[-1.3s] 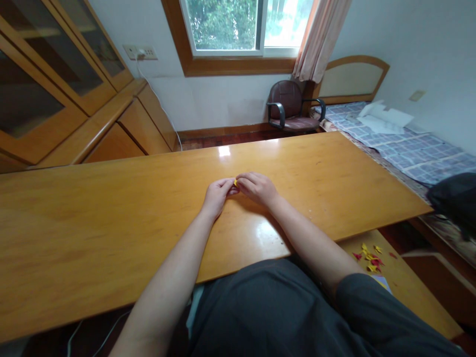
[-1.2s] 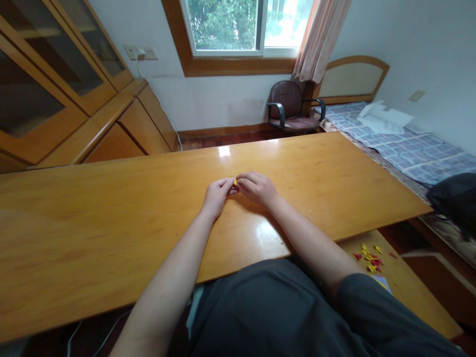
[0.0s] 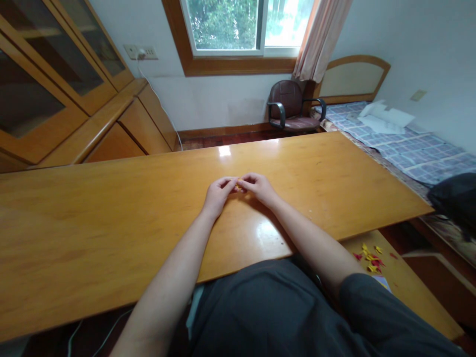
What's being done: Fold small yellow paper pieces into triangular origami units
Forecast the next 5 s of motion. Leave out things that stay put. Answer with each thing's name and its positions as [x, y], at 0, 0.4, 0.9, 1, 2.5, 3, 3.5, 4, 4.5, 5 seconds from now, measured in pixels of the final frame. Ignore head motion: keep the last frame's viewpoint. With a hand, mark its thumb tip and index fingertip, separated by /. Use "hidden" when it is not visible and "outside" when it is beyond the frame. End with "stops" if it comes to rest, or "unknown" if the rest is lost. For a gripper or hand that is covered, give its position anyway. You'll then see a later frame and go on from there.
left hand: [236, 181]/[239, 181] [236, 181]/[237, 183] [236, 180]/[238, 181] [235, 180]/[238, 181] [234, 181]/[234, 184] [238, 184]/[237, 186] [237, 183]/[237, 186] [236, 183]/[234, 186] [236, 184]/[235, 186] [229, 179]/[229, 183]

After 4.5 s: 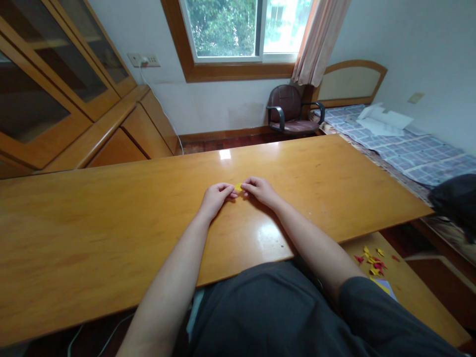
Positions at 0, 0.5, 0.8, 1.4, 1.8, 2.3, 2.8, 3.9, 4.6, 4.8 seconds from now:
left hand: [236, 187]/[235, 189] [229, 182]/[230, 186] [235, 185]/[234, 189] [233, 184]/[232, 187] [234, 184]/[231, 190] [227, 181]/[227, 187] [233, 186]/[232, 192] [226, 182]/[225, 191] [227, 180]/[231, 189] [230, 183]/[232, 190]

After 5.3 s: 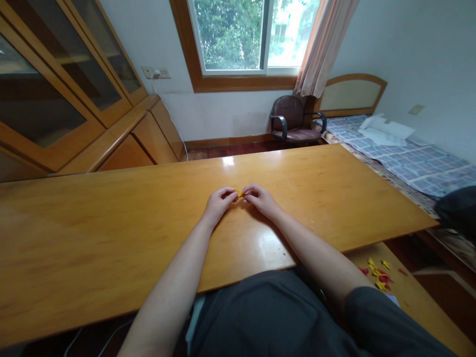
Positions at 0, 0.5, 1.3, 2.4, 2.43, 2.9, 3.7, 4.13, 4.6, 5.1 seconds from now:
left hand: [239, 194]/[238, 195] [238, 195]/[238, 194] [238, 194]/[234, 186] [236, 195]/[236, 189] stops

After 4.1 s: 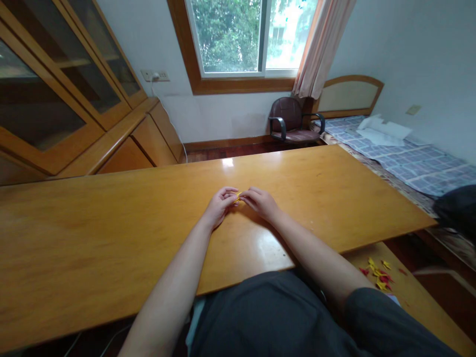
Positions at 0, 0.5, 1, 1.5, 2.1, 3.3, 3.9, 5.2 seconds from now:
right hand: [242, 200]/[239, 199] [241, 199]/[240, 196] [244, 200]/[244, 198] [244, 196]/[245, 193] [243, 196]/[243, 194] [243, 194]/[242, 195] [244, 195]/[243, 198] [244, 190]/[244, 193]

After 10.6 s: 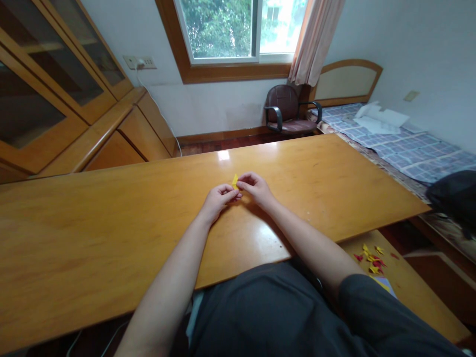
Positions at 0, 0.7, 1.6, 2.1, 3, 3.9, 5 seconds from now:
right hand: [238, 184]/[241, 182] [237, 186]/[240, 182] [241, 190]/[240, 192] [240, 191]/[240, 192] [238, 190]/[244, 185] stops

